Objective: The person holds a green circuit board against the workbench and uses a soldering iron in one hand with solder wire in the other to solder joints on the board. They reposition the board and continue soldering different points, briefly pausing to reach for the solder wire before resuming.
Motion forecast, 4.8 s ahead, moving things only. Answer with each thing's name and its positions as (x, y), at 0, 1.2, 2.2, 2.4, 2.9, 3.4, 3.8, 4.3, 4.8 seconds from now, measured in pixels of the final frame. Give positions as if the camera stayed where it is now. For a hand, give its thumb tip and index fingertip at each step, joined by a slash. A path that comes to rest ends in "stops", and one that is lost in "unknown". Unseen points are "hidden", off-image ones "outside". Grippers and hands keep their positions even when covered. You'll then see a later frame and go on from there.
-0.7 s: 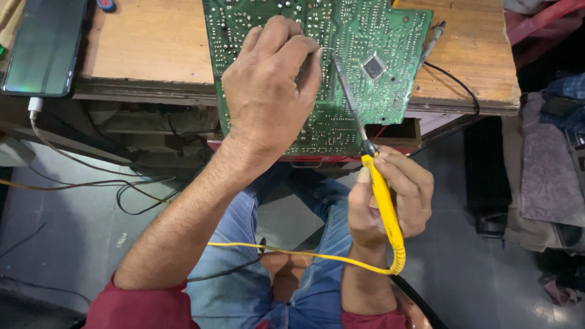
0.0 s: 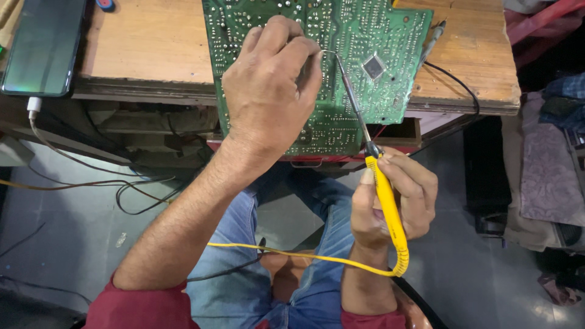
yellow soldering iron: (376, 167) (378, 167) (393, 153) (405, 153) (394, 155) (377, 157) (405, 146) (425, 146) (521, 149)
right hand: (371, 174)/(381, 162) (372, 172)/(382, 160) (386, 155)/(395, 143) (398, 152)/(406, 143) (389, 155)/(397, 144) (369, 157)/(370, 149) (395, 149)/(398, 137) (416, 149)/(420, 140) (524, 146)/(528, 133)

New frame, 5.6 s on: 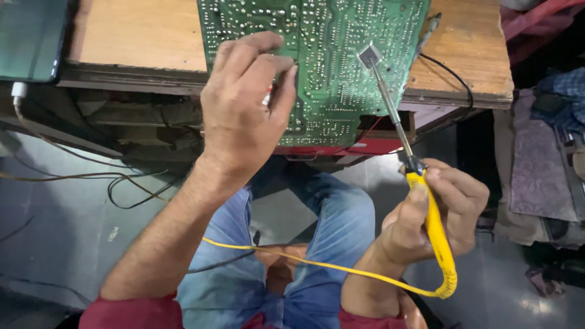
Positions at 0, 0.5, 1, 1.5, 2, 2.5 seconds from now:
yellow soldering iron: (420, 185) (410, 180) (396, 169) (374, 171) stops
thin solder wire: (298, 64) (302, 69) (305, 62) (311, 61) stops
left hand: (289, 72)/(285, 70) (294, 76)/(291, 73) (297, 69)/(293, 63) stops
right hand: (422, 186)/(432, 176) (410, 180)/(422, 164) (397, 167)/(406, 156) (370, 167)/(384, 158) (366, 164)/(378, 156) (372, 170)/(383, 159)

